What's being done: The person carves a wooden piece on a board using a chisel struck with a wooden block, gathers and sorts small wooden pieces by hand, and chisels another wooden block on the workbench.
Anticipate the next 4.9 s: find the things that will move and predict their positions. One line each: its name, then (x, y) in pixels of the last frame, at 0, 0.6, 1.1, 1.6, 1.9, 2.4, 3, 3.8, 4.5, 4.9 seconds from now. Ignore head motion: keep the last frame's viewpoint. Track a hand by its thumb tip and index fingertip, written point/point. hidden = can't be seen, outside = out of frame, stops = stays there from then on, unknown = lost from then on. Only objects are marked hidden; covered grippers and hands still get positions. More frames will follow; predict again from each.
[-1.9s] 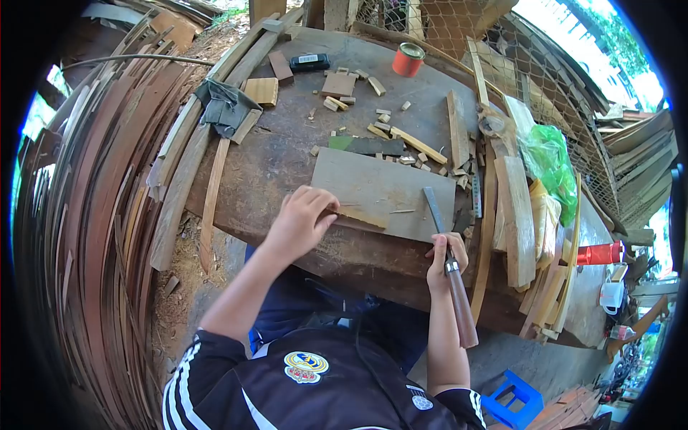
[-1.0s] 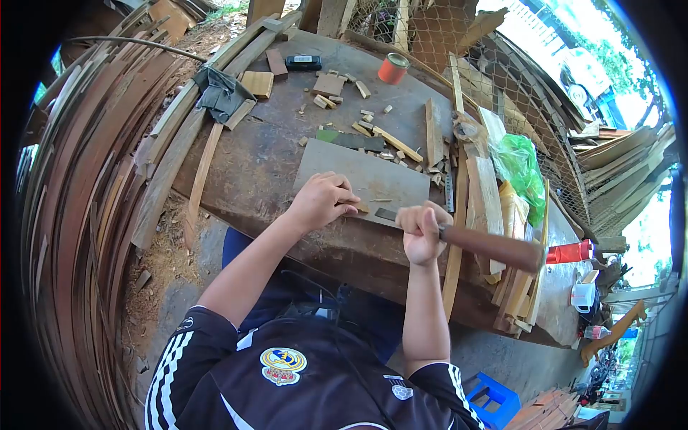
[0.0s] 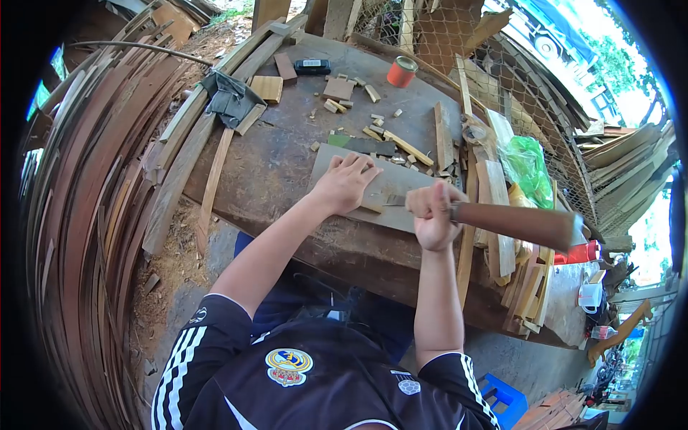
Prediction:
chisel with wooden handle: (470, 214) (460, 196) (440, 197) hidden hidden hidden (473, 250) (467, 259) (494, 284) (489, 287)
tapered wooden strip: (368, 205) (364, 201) (361, 204) hidden hidden hidden (401, 176) stops
small light wooden block: (372, 92) (372, 92) (372, 92) hidden hidden hidden hidden (368, 190) (305, 174) (305, 174)
left hand: (359, 185)/(378, 169) (361, 176)/(373, 149) (361, 173)/(371, 146) (147, 413)/(203, 354) outside/(297, 394) (276, 395)/(368, 325) (372, 96)/(382, 90) (371, 197)/(372, 175) (375, 236)/(386, 209) (464, 360)/(503, 352)
right hand: (441, 182)/(435, 213) (434, 168)/(424, 202) (413, 178)/(405, 207) (410, 177)/(407, 206) (421, 178)/(415, 207) (459, 187)/(441, 210) (469, 222)/(452, 242) (467, 230)/(448, 248) (483, 254)/(465, 269) (485, 282)/(480, 292)

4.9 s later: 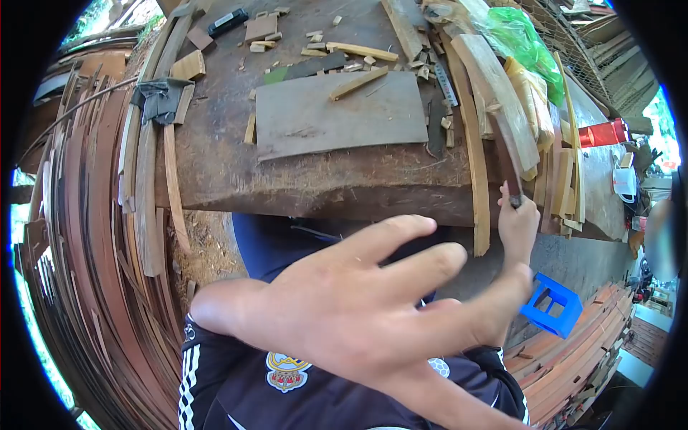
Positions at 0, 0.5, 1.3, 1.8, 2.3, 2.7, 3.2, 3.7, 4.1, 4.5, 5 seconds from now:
chisel with wooden handle: (513, 188) (471, 199) (469, 171) (418, 191) (417, 186) stops
flat brown wooden stick: (184, 104) (184, 104) (184, 104) (184, 104) (184, 104) (202, 99) (215, 96) stops
short yellowish wooden piece: (263, 44) (263, 44) (263, 44) (263, 44) (263, 44) (263, 44) (263, 44) (262, 48) (280, 44) (302, 52) (328, 81)
left hand: (470, 341)/(529, 336) (392, 270)/(434, 255) (290, 231)/(288, 227) (187, 187)/(172, 178) (171, 173)/(157, 166) (211, 112)/(200, 108) (251, 60)/(243, 49) (271, 48)/(246, 42) (279, 48)/(270, 34) (299, 56)/(301, 44) (345, 119)/(314, 72)
right hand: (506, 183)/(504, 195) (468, 202)/(480, 199) (473, 176)/(476, 172) (418, 196)/(422, 192) (413, 195)/(426, 192) (413, 195)/(424, 191) (419, 195)/(423, 191) (423, 199)/(423, 192) stops

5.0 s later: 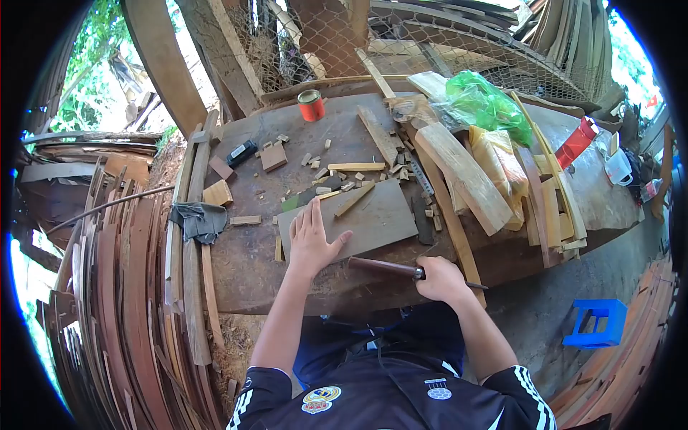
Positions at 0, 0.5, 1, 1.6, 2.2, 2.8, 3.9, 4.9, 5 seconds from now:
chisel with wooden handle: (416, 272) (430, 279) (488, 245) (554, 229) (536, 163) stops
grey rectangular board: (349, 223) (348, 230) (344, 250) (345, 248) (343, 254) stops
handful of small wood offcuts: hidden hidden hidden hidden hidden hidden (387, 238) (367, 254) (367, 254)
left hand: (349, 232)/(318, 199) (345, 245)/(316, 214) (339, 258)/(313, 229) (337, 253)/(316, 228) (334, 254)/(316, 229) (329, 256)/(312, 231) (366, 244)/(387, 245) (343, 229)/(383, 231) (344, 229)/(382, 230)
right hand: (425, 281)/(424, 277) (424, 290)/(429, 277) (490, 262)/(489, 246) (555, 246)/(561, 232) (461, 225)/(458, 211) (438, 231)/(424, 211) (400, 258)/(388, 230) (419, 207)/(415, 194) (393, 230)/(389, 212)

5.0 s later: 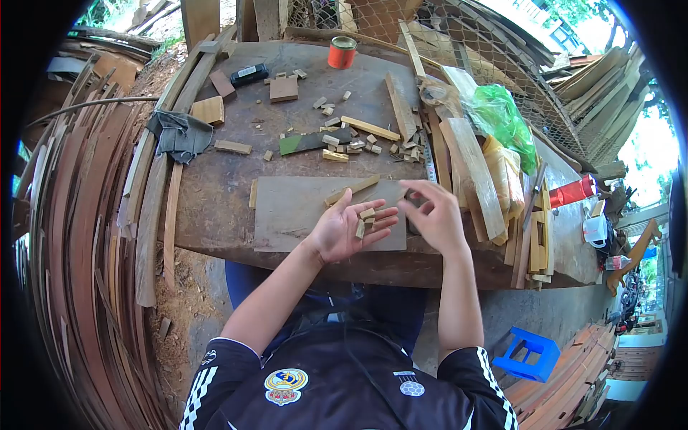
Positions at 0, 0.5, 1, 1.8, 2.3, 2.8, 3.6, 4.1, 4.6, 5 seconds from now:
handful of small wood offcuts: (364, 221) (359, 225) (359, 226) (359, 227) (358, 227) (359, 227) (359, 222) (355, 219) (269, 204) (265, 205)
left hand: (348, 188)/(386, 202) (349, 188)/(384, 202) (347, 188)/(385, 203) (351, 190)/(387, 205) (351, 190)/(387, 206) (350, 190)/(387, 205) (350, 192)/(380, 206) (347, 192)/(372, 201) (266, 184)/(277, 183) (255, 182)/(270, 182)
right hand: (404, 205)/(404, 186) (425, 208)/(428, 188) (415, 205)/(419, 193) (400, 159)/(405, 150) (397, 156)/(405, 146) (404, 163)/(406, 157) (365, 205)/(367, 194) (372, 201)/(371, 199) (353, 217)/(351, 209) (377, 199)/(380, 195)

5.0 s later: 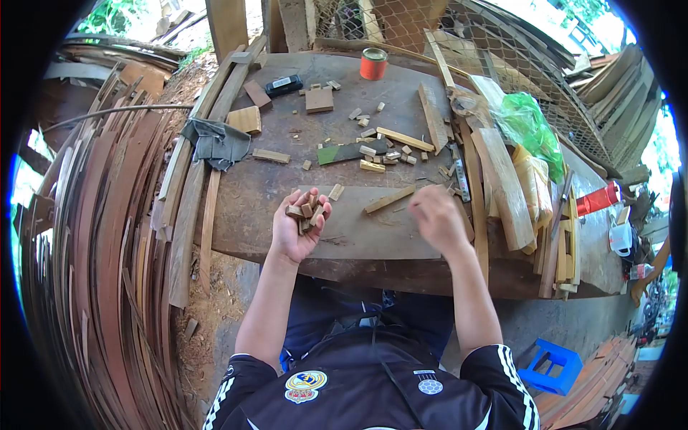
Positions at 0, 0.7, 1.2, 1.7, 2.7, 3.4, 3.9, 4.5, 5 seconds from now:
handful of small wood offcuts: (305, 213) (294, 215) (384, 201) hidden hidden hidden hidden hidden hidden
left hand: (296, 190)/(311, 191) (286, 198)/(295, 197) (381, 177)/(384, 179) (439, 193)/(438, 176) (287, 179)/(262, 160) (272, 175)/(272, 168) (307, 168)/(301, 162) (365, 159)/(365, 144) (369, 176)/(368, 167)
right hand: (414, 208)/(416, 204) (332, 211)/(326, 183) (407, 187)/(385, 176) (431, 172)/(415, 158) unknown

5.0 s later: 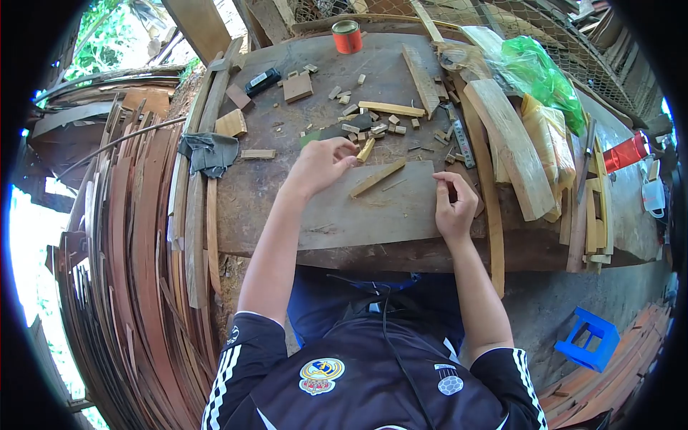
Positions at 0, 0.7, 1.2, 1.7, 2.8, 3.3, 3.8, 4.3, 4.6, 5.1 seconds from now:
tapered wooden strip: (377, 177) (377, 177) (384, 178) (377, 126) (377, 126) (377, 126) (380, 121) (386, 141) stops
small light wooden block: (280, 197) (280, 197) (271, 196) (269, 212) (351, 206) (337, 202) stops
left hand: (348, 158)/(348, 147) (260, 230)/(254, 219) (276, 213)/(264, 183) (234, 222)/(271, 204) (344, 216)/(336, 194) (336, 213)/(328, 194) (333, 212)/(328, 197) stops
right hand: (442, 178)/(438, 176) (380, 194)/(368, 174) (379, 194)/(372, 177) (383, 202)/(374, 177) (476, 238)/(480, 222) (390, 199)/(388, 171) (362, 163)/(375, 139) (446, 130)/(448, 95) (446, 103)/(438, 71) (451, 110)/(445, 94)

